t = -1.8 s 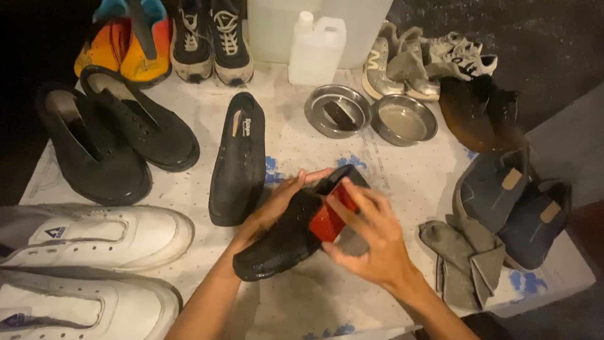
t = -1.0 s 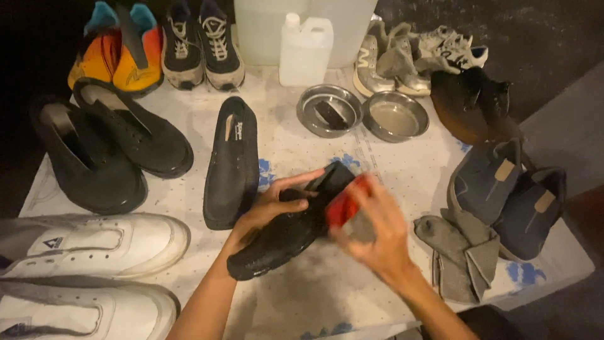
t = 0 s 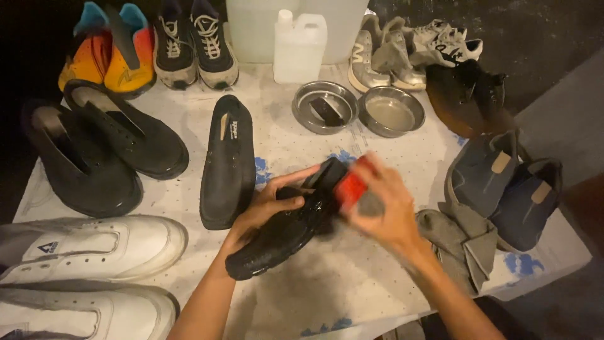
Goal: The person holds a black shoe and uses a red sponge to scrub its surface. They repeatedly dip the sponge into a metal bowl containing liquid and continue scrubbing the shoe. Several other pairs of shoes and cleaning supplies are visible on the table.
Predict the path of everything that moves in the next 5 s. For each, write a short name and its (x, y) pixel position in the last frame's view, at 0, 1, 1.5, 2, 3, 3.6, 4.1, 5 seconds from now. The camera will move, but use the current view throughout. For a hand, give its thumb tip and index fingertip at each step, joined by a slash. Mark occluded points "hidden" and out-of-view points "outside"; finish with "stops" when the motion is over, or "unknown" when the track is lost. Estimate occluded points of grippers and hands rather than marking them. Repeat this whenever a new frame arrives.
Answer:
red scrubbing sponge/brush: (353, 185) (361, 174) (365, 174) (355, 165) (349, 157) (353, 167) (356, 164) (347, 160)
left hand: (311, 207)/(323, 170) (314, 209)/(323, 170) (311, 210)/(321, 169) (308, 210)/(319, 166) stops
right hand: (345, 206)/(350, 164) (352, 187)/(356, 155) (364, 181)/(360, 156) (354, 176)/(350, 149) (349, 169)/(345, 146) (338, 188)/(349, 152) (347, 181)/(357, 148) (353, 161)/(344, 150)

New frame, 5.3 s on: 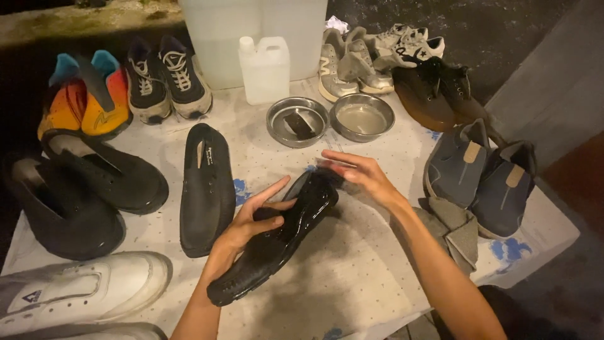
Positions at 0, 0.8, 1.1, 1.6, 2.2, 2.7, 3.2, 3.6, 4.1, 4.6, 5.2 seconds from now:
red scrubbing sponge/brush: (327, 172) (335, 177) (338, 179) (336, 182) (328, 187) (330, 183) (325, 172) (321, 166) (321, 169) (331, 174) (335, 177)
right hand: (340, 172)/(323, 153) (332, 196)/(331, 162) (330, 205)/(334, 161) (327, 208)/(332, 163) (317, 213)/(320, 172) (325, 202)/(324, 167) (329, 174)/(322, 160) (336, 156)/(320, 153) (334, 165)/(312, 154) (338, 174)/(322, 159) (332, 192)/(327, 164)

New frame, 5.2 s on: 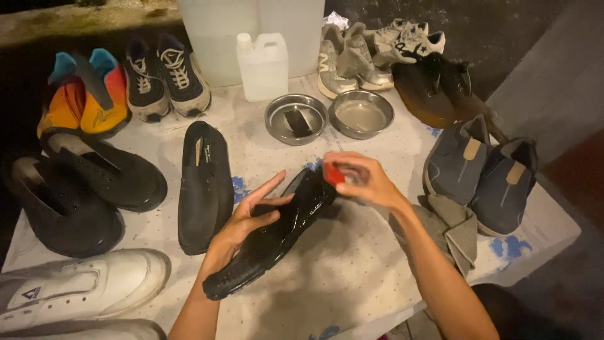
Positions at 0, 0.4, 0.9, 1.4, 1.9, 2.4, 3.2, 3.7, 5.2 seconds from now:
red scrubbing sponge/brush: (333, 174) (327, 173) (314, 180) (300, 206) (296, 217) (298, 225) (316, 206) (294, 219) (330, 182)
left hand: (282, 216)/(283, 172) (282, 213)/(283, 169) (279, 211)/(282, 167) (240, 222)/(284, 172) (246, 232)/(284, 176) (246, 211)/(284, 170) (251, 209)/(280, 167) (248, 210)/(282, 169) (256, 215)/(284, 169)
right hand: (330, 189)/(325, 161) (319, 190)/(325, 156) (308, 196)/(313, 162) (293, 229)/(300, 185) (299, 215)/(309, 174) (290, 253)/(311, 193) (297, 231)/(319, 188) (285, 253)/(307, 189) (317, 202)/(332, 165)

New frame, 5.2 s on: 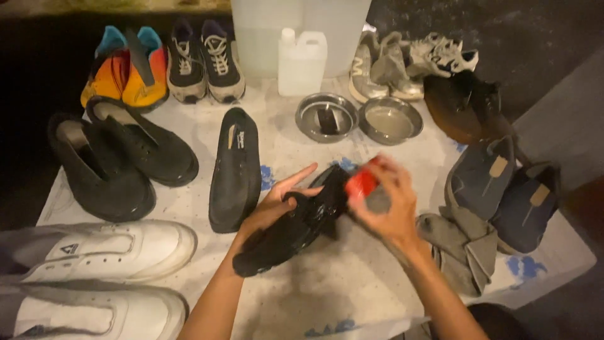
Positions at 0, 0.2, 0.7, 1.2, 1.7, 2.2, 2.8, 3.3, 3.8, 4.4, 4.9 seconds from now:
red scrubbing sponge/brush: (362, 181) (370, 178) (362, 170) (354, 164) (349, 163) (352, 162) (346, 160) (345, 163) (344, 171) (333, 183) (336, 180)
left hand: (292, 203)/(316, 163) (292, 201)/(316, 160) (294, 202)/(317, 161) (294, 202)/(317, 162) (290, 204)/(316, 162) (304, 215)/(316, 167) (308, 210)/(317, 164) (307, 212)/(316, 166) (309, 210)/(318, 164) (299, 217)/(313, 168) (298, 215)/(313, 165)
right hand: (347, 199)/(367, 164) (357, 190)/(375, 161) (356, 181)/(361, 157) (347, 175)/(350, 149) (359, 156)/(346, 153) (362, 154)/(348, 150) (355, 155)/(339, 152) (351, 159)/(339, 152) (340, 180)/(340, 154) (328, 195)/(335, 167) (328, 197)/(341, 165)

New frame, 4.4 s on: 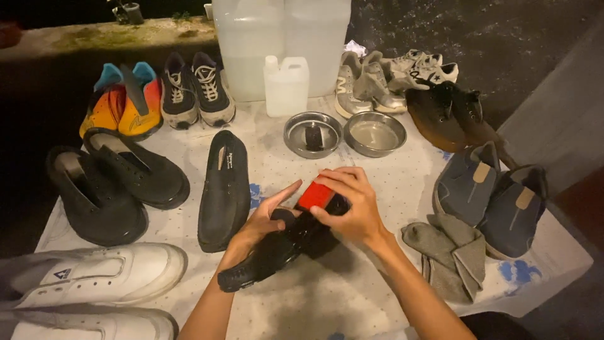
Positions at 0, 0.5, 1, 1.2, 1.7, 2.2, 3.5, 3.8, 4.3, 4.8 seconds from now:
red scrubbing sponge/brush: (315, 196) (318, 194) (319, 213) (321, 215) (333, 208) (350, 192) (345, 184) (345, 185) (337, 178) (334, 178)
right hand: (310, 208)/(316, 181) (312, 211)/(322, 179) (313, 235)/(315, 193) (311, 238)/(321, 195) (316, 232)/(336, 191) (335, 208)/(351, 175) (343, 189)/(341, 176) (347, 185)/(338, 174) (341, 179)/(334, 168) (345, 172)/(331, 166)

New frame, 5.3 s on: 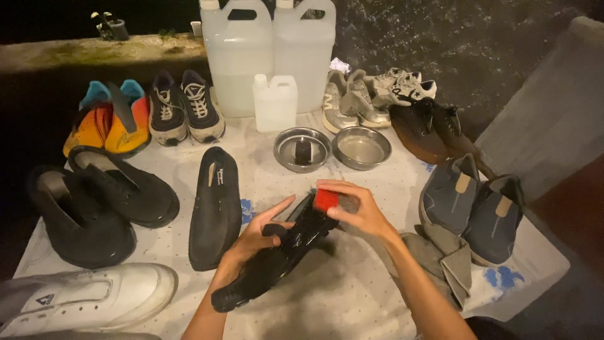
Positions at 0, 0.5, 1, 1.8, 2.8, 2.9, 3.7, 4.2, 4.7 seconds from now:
red scrubbing sponge/brush: (326, 200) (323, 214) (322, 215) (306, 237) (293, 246) (303, 232) (286, 250) (292, 248) (301, 248)
left hand: (281, 243)/(292, 192) (281, 244)/(291, 193) (277, 242)/(288, 193) (276, 238)/(291, 197) (273, 235)/(291, 196) (276, 235)/(292, 196) (274, 217)/(293, 193) stops
right hand: (322, 212)/(317, 188) (318, 235)/(317, 201) (314, 241)/(314, 202) (300, 259)/(308, 219) (282, 275)/(301, 212) (294, 252)/(301, 214) (276, 282)/(286, 219) (282, 279)/(287, 227) (288, 275)/(299, 229)

